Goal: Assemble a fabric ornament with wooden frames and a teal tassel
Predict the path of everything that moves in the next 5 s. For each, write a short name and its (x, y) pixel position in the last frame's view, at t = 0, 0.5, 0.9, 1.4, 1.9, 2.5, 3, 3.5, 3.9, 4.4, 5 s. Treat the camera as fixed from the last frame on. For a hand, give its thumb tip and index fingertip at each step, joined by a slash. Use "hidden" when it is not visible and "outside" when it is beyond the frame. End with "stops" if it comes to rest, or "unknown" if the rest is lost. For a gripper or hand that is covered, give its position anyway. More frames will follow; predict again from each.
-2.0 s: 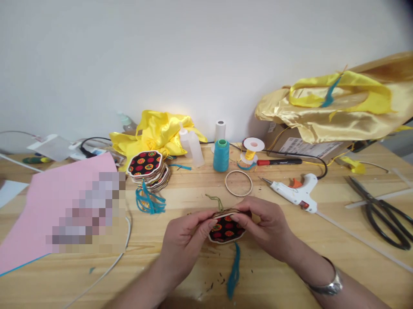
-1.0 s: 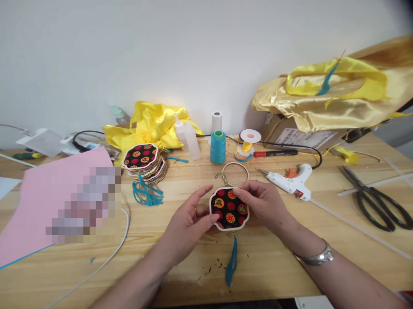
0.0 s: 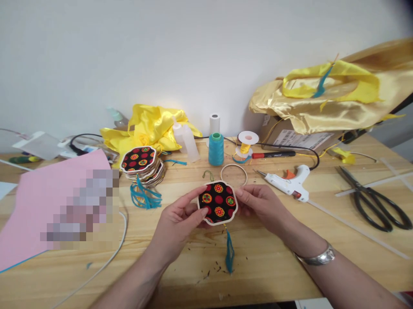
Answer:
patterned fabric ornament with wooden frame and teal tassel: (217, 203) (219, 204) (214, 205) (212, 210) (216, 201) (216, 203) (200, 177) (87, 121) (132, 156) (136, 160) (130, 158)
left hand: (209, 209)/(207, 186) (209, 209)/(196, 179) (197, 209)/(201, 202) (185, 210)/(198, 207) (206, 205)/(204, 198) (208, 207)/(205, 204) (189, 193)/(202, 198) (212, 212)/(215, 217) (213, 214)/(221, 217) (214, 213)/(219, 219) (210, 210)/(209, 223)
right hand: (232, 189)/(235, 206) (231, 197)/(232, 205) (236, 205)/(227, 200) (241, 207)/(228, 200) (231, 197)/(229, 202) (228, 195)/(229, 202) (215, 169)/(222, 180) (117, 116)/(126, 131) (142, 148)/(147, 150) (148, 153)/(157, 161) (194, 171)/(196, 179)

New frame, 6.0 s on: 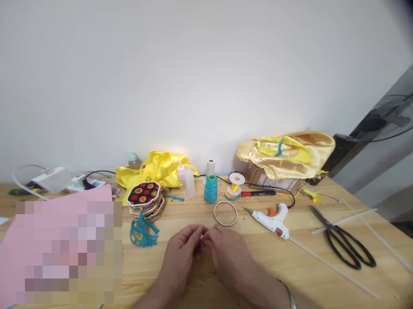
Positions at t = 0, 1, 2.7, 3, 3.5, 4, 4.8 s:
left hand: (206, 225)/(209, 231) (196, 220)/(198, 230) (196, 225)/(208, 230) (193, 221)/(197, 229) (188, 216)/(192, 222) (198, 224)/(203, 230) (189, 232)/(193, 238)
right hand: (211, 240)/(206, 246) (225, 202)/(226, 207) outside (239, 269)/(237, 290) (267, 220)/(274, 241) (208, 232)/(187, 231) (209, 157)/(209, 162)

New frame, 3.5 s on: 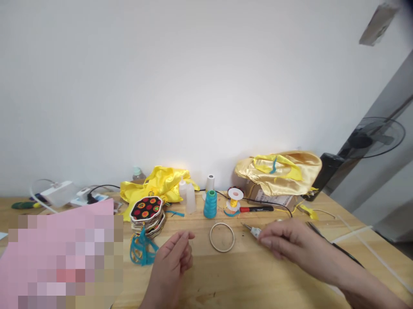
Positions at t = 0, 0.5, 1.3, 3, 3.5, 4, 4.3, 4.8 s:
bright yellow satin cloth: (159, 184) (159, 184) (159, 184) hidden hidden (291, 130) (281, 160) (281, 160)
left hand: (190, 231)/(193, 237) (199, 238)/(204, 245) (191, 247)/(194, 255) (205, 262)/(207, 274) (205, 264)/(205, 276) (206, 263)/(208, 275) (204, 260)/(206, 269) (209, 265)/(211, 277)
right hand: (263, 236)/(270, 256) (209, 248)/(189, 246) (211, 174)/(210, 178) unknown

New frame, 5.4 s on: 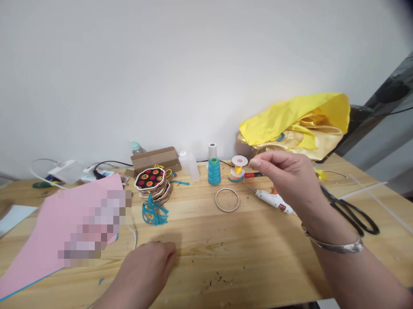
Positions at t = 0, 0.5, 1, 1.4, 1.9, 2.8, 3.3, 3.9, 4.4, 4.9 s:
thin wooden ring: (227, 200) (228, 200) (230, 200) (206, 180) (157, 179) (170, 120) (144, 178) stops
left hand: (172, 250)/(169, 270) (203, 225)/(206, 233) (175, 216)/(179, 218) (198, 227)/(202, 235) (205, 250)/(208, 263) (221, 292)/outside (213, 291)/outside (225, 225)/(227, 237) (214, 206)/(214, 215) (188, 227)/(195, 224)
right hand: (252, 160)/(252, 168) (209, 206)/(214, 215) (239, 214)/(231, 214) (220, 191)/(218, 201) (165, 160)/(168, 169) (184, 119)/(183, 125) (153, 185)/(153, 188) (221, 233)/(212, 233) (223, 174)/(236, 184) (223, 137)/(231, 146)

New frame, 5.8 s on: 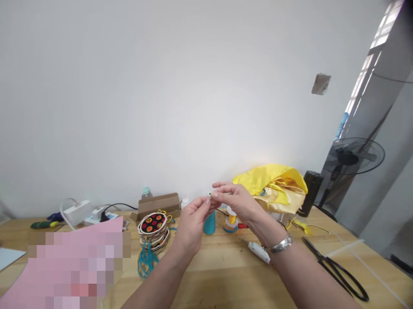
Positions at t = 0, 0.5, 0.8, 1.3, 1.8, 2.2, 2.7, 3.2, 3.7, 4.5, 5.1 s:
left hand: (215, 197)/(219, 201) (221, 204)/(221, 211) (220, 199)/(220, 204) (221, 194)/(221, 198) (222, 190)/(222, 193) (219, 200)/(221, 206) (215, 223)/(218, 231) (207, 251)/(213, 268) (190, 248)/(185, 231) (218, 261)/(222, 269) (205, 253)/(209, 261)
right hand: (212, 195)/(213, 199) (216, 192)/(215, 195) (217, 191)/(220, 192) (221, 187)/(230, 185) (220, 177)/(223, 177) (220, 175)/(220, 178) (221, 195)/(223, 201) (233, 194)/(243, 202) (230, 205)/(238, 214) (213, 239)/(219, 251) (312, 263)/(318, 268)

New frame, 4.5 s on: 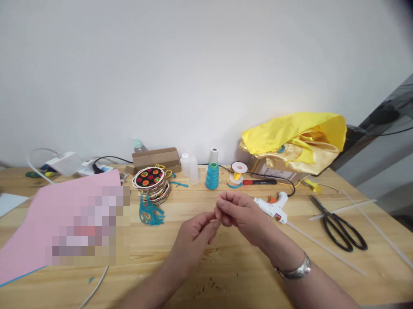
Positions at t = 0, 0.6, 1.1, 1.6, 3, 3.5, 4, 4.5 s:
large black scissors: (334, 221) (331, 219) hidden hidden (237, 247) (238, 244) (244, 247) (289, 251)
left hand: (220, 220)/(224, 225) (205, 210)/(209, 215) (202, 209)/(207, 212) (202, 211)/(206, 211) (204, 214)/(211, 209) (206, 215)/(212, 209) (206, 215)/(212, 213) (205, 213)/(210, 212)
right hand: (215, 199)/(222, 211) (319, 219)/(326, 225) unknown

